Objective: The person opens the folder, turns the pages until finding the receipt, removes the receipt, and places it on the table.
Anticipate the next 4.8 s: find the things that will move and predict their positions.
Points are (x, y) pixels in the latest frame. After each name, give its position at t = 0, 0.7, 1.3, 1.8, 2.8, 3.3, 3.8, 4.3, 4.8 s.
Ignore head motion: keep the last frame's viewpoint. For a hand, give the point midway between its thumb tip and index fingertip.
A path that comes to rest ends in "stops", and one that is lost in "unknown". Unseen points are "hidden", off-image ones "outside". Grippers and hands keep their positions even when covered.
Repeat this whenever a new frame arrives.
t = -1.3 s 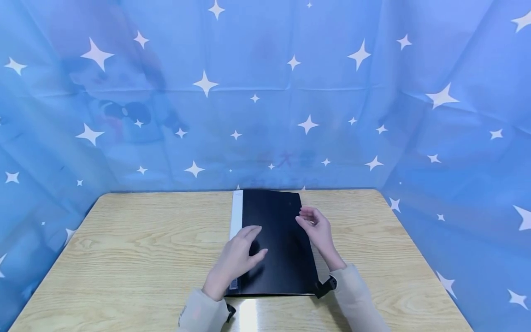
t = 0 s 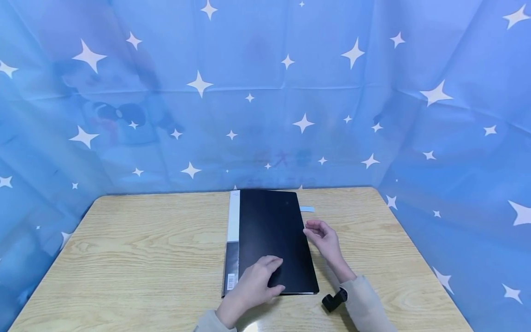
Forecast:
black folder: (269, 241) (269, 241) (269, 241) (269, 242) (267, 237) (262, 234) (259, 234) (253, 235) (240, 240)
left hand: (289, 273) (298, 284) (296, 279) (296, 280) (289, 273) (279, 266) (270, 264) (254, 263) (226, 261)
right hand: (312, 227) (314, 228) (316, 228) (318, 227) (316, 225) (303, 236) (296, 246) stops

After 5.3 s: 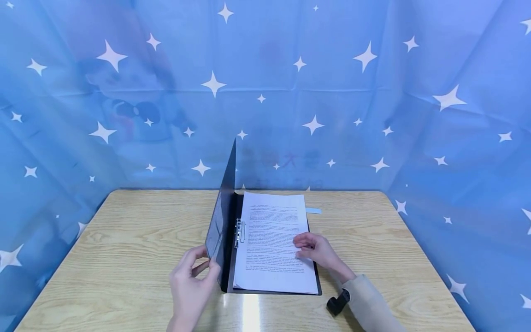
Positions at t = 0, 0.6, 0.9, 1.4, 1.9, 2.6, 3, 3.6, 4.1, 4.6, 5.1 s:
black folder: (241, 236) (234, 236) (231, 237) (229, 238) (229, 240) (229, 241) (229, 242) (229, 242) (232, 241) stops
left hand: (217, 257) (190, 260) (179, 260) (147, 263) (134, 275) (138, 285) (140, 287) (143, 283) (147, 283) (150, 284) (152, 283)

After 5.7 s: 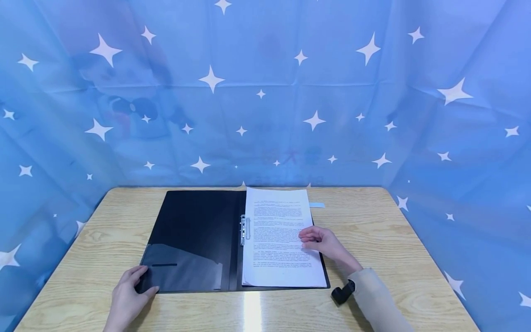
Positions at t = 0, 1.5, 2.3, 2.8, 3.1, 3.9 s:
right hand: (308, 240) (316, 190) (315, 187) (313, 185) (313, 186) (311, 191)

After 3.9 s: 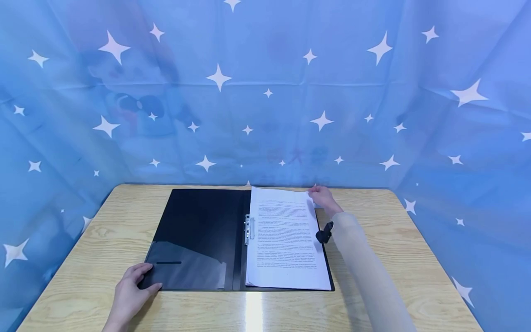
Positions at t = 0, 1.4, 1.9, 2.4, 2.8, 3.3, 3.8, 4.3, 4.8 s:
printed white page: (285, 237) (286, 234) (284, 232) (281, 230) (278, 228) (272, 226) (262, 224) (252, 224) (240, 229)
right hand: (317, 192) (313, 200) (309, 202) (303, 200) (296, 197) (284, 190) (271, 187) (256, 191) (243, 192)

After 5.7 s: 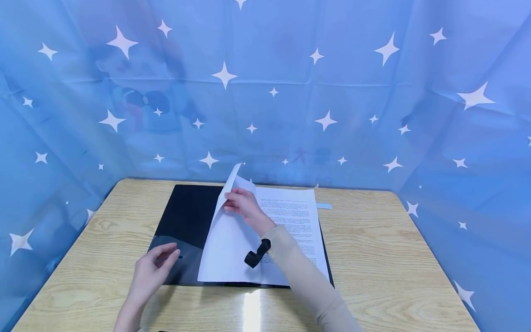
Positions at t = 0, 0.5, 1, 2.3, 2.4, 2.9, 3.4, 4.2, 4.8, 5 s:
left hand: (183, 248) (203, 252) (205, 258) (196, 253) (194, 253) (192, 255) (192, 259) (197, 256) stops
right hand: (232, 195) (227, 199) (227, 199) (233, 197) (236, 197) (252, 196) (276, 192) (308, 184) (318, 181) (319, 183)

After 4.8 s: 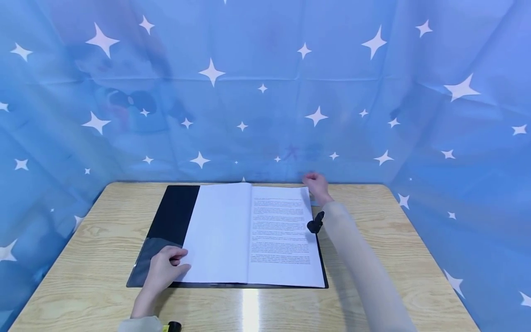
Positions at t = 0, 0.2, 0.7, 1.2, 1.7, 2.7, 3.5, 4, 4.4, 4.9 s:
printed white page: (283, 234) (283, 234) (283, 234) (282, 234) (281, 233) (282, 231) (277, 228) (267, 225) (259, 222) (245, 223)
right hand: (310, 178) (311, 180) (312, 179) (315, 180) (309, 182) (310, 189) (299, 191) (286, 186) (276, 181) (259, 179)

